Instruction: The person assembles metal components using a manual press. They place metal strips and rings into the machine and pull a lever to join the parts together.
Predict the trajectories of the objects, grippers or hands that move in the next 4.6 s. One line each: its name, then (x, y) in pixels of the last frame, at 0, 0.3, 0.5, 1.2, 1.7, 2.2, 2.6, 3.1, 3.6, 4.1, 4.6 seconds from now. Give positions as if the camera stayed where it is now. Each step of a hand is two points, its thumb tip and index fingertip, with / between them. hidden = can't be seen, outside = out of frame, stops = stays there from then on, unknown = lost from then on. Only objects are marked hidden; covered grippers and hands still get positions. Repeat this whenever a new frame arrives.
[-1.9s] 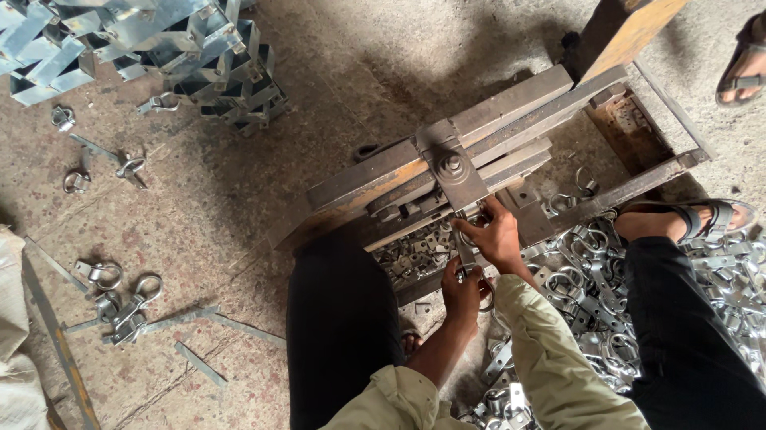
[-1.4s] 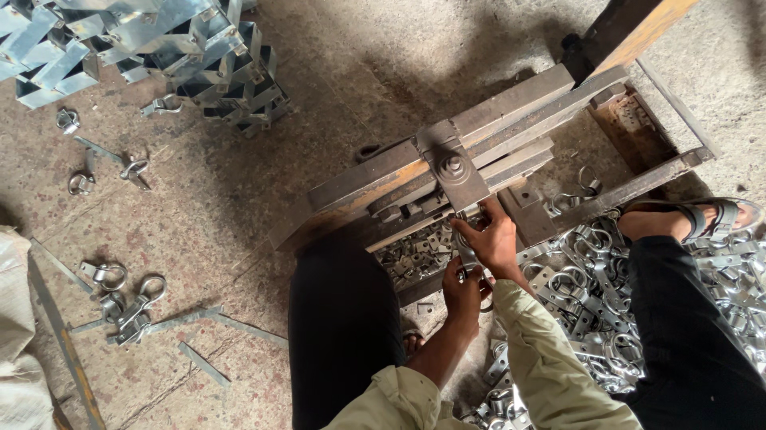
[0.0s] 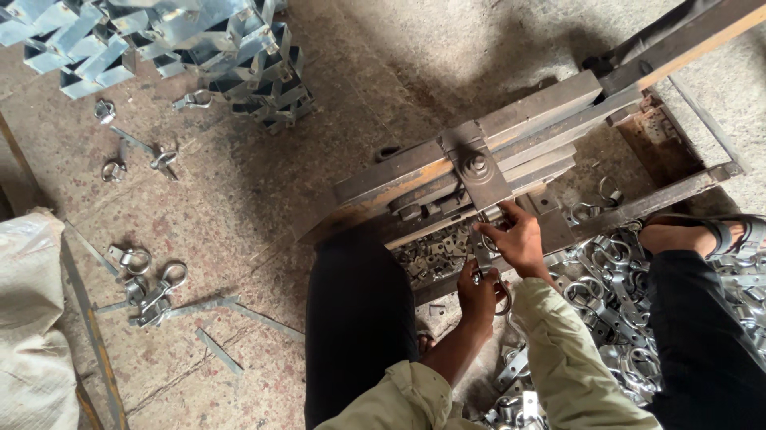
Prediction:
metal ring clamp: (492, 223) (607, 202) (488, 128) (178, 281) stops
metal ring clamp: (490, 279) (503, 264) (518, 254) (504, 220) (496, 236) (495, 245) (500, 242) (499, 237) (504, 227) (496, 228) (496, 227)
metal ring clamp: hidden hidden hidden hidden hidden hidden hidden (546, 313) (548, 235) (531, 212) (534, 211)
left hand: (495, 271)/(486, 260) (511, 275)/(502, 263) (524, 267)/(521, 251) (513, 246)/(515, 233) (504, 238)/(502, 230) (504, 238)/(491, 228) (503, 235)/(499, 228) (514, 240)/(509, 227) (514, 235)/(513, 225) (499, 219)/(499, 215) (499, 214)/(499, 211)
right hand: (479, 224)/(493, 206) (576, 200)/(599, 184) (566, 234)/(617, 168) (502, 229)/(517, 200) (491, 227)/(502, 204) (557, 239)/(552, 244) (505, 291)/(522, 287) (550, 291)/(566, 290) (523, 241)/(539, 236) (506, 220)/(523, 211) (507, 217)/(523, 210)

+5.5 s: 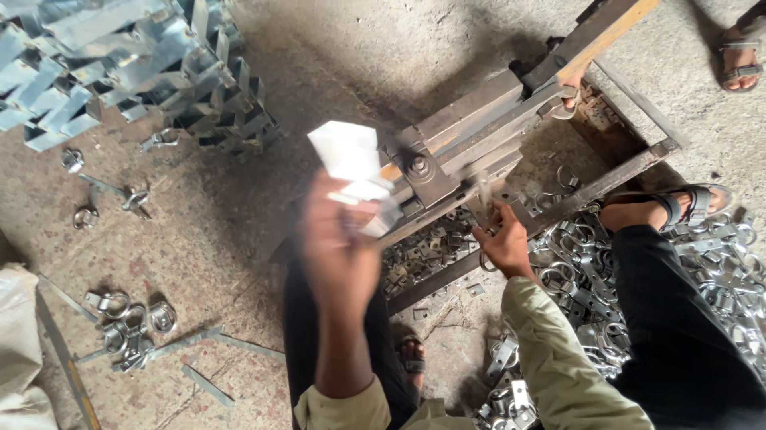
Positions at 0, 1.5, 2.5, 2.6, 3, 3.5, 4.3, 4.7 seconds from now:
metal ring clamp: (357, 177) (113, 112) stops
metal ring clamp: (488, 221) (467, 226) (473, 234) (475, 234) (481, 222) (473, 228) (467, 231) (466, 224)
left hand: (346, 208)/(350, 184) (467, 226)/(464, 223) (473, 236)/(461, 225) (471, 236)/(464, 225) (480, 224)/(481, 218) (463, 218)/(465, 216) (455, 215)/(458, 213) (456, 211)/(460, 210)
right hand: (475, 231)/(492, 203) (469, 249)/(468, 206) (492, 325)/(495, 315) (481, 321)/(484, 315) (515, 334)/(515, 316) (493, 299)/(495, 296) (492, 299)/(491, 305) (492, 320)/(495, 306)

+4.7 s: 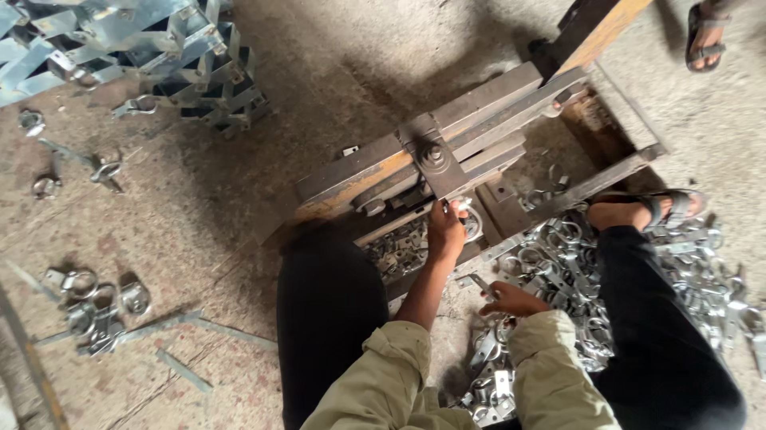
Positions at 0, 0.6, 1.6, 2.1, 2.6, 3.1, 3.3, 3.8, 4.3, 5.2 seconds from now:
metal ring clamp: (464, 217) (479, 196) (443, 225) (417, 249) (426, 255) (422, 259) (419, 254) (170, 227) (102, 168) (102, 168)
metal ring clamp: (488, 290) (520, 293) (477, 205) (458, 213) (458, 224) (457, 225) (455, 220) (466, 211) (470, 208) (455, 219)
left hand: (455, 203)/(458, 203) (466, 195)/(466, 189) (448, 227)/(443, 222) (432, 247)/(428, 237) (435, 245)/(435, 242) (426, 243)/(428, 240) (428, 242)/(428, 240) (274, 236)/(232, 233) (477, 223)/(467, 216) (451, 206)/(452, 212)
right hand: (481, 312)/(483, 298) (521, 303)/(510, 290) (466, 227)/(478, 197) (458, 236)/(469, 201) (455, 239)/(463, 197) (449, 235)/(458, 200) (451, 232)/(459, 201) (465, 228)/(481, 205) (469, 221)/(483, 200) (444, 209)/(451, 186)

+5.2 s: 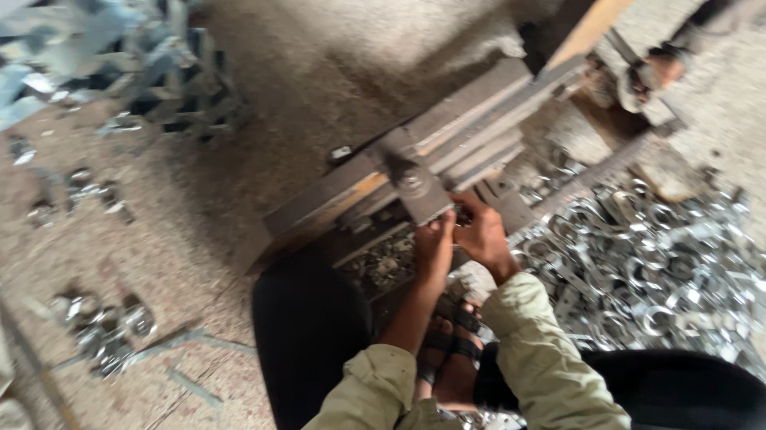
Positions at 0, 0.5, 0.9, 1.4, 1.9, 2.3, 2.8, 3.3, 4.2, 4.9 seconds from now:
metal ring clamp: (457, 220) (454, 232) (463, 230) (469, 226) (452, 219) (451, 242) (105, 169) stops
metal ring clamp: hidden hidden (539, 271) (667, 238) (517, 256) (492, 221) (476, 215) (462, 231) (465, 223) (478, 225)
left hand: (449, 213)/(451, 216) (448, 214)/(453, 216) (453, 212)/(452, 210) (460, 215)/(458, 210) (456, 234)/(441, 223) (433, 292)/(432, 275) (465, 288)/(466, 276) (469, 238)/(450, 227) (470, 229)/(463, 221) (478, 226)/(469, 223)
right hand: (439, 221)/(446, 193) (533, 271)/(560, 250) (534, 271)/(552, 273) (626, 242)/(608, 229) (522, 250)/(504, 240) (482, 230)/(491, 223) (465, 226)/(482, 192) (452, 236)/(464, 204) (472, 256)/(467, 210) (537, 285)/(555, 280)

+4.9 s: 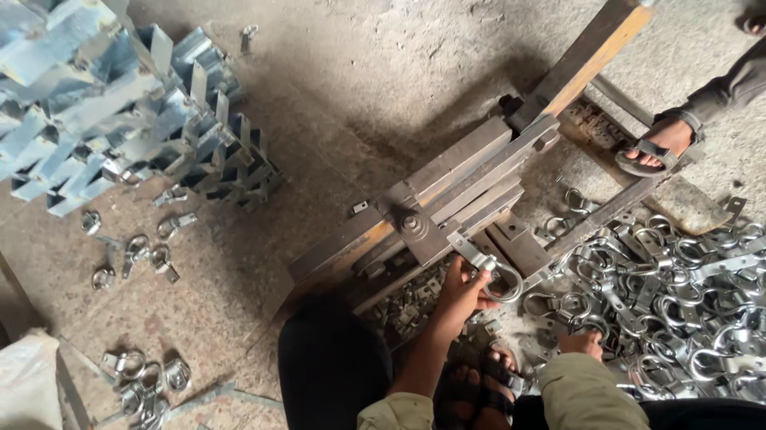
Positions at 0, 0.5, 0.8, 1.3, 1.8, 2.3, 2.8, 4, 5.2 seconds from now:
metal ring clamp: (488, 268) (478, 263) (474, 259) (485, 254) (486, 256) (481, 256) (483, 252) (430, 289) (174, 252)
metal ring clamp: (582, 330) (670, 252) (636, 282) (547, 307) (540, 314) (531, 308) (529, 303) (515, 288) (470, 266)
left hand: (487, 269)/(480, 266) (484, 275)/(473, 256) (477, 275)/(465, 255) (472, 265)/(463, 251) (469, 265)/(460, 248) (463, 260)/(456, 249) (464, 258)/(461, 248) (410, 337)/(412, 316) (478, 272)/(471, 267)
right hand: (559, 332)/(579, 328) (654, 270)/(658, 247) (674, 291)/(624, 261) (534, 322)/(530, 314) (524, 329)/(523, 317) (516, 320)/(516, 313) (506, 321)/(514, 312) (496, 314)/(523, 279) (471, 281)/(473, 246)

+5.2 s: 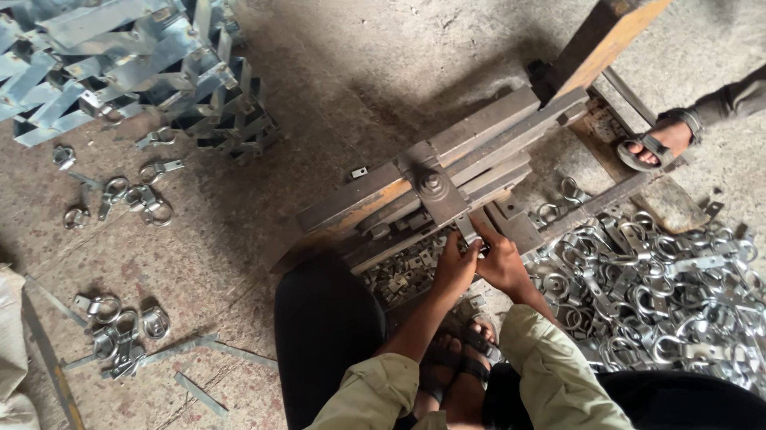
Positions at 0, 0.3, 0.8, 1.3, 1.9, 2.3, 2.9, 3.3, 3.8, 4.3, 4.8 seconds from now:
metal ring clamp: (472, 236) (470, 242) (475, 246) (478, 242) (479, 249) (479, 246) (482, 245) (468, 248) (204, 217) (190, 188) (190, 188)
metal ring clamp: hidden hidden hidden hidden hidden hidden (598, 256) (568, 303) (489, 229) (475, 231) (474, 237)
left hand: (479, 242)/(471, 238) (476, 241)/(469, 237) (484, 241)/(476, 239) (481, 247)/(469, 232) (477, 239)/(468, 228) (472, 234)/(473, 236) (473, 232)/(472, 231) (476, 243)/(459, 231) (235, 250)/(171, 236) (475, 254)/(458, 253) (479, 246)/(465, 242)
right hand: (472, 251)/(475, 218) (477, 267)/(473, 227) (533, 293)/(558, 284) (498, 316)/(507, 309) (509, 326)/(512, 324) (521, 322)/(520, 313) (594, 262)/(588, 263) (574, 266)/(566, 260) (477, 258)/(503, 226) (464, 260)/(482, 217) (466, 258)/(468, 217)

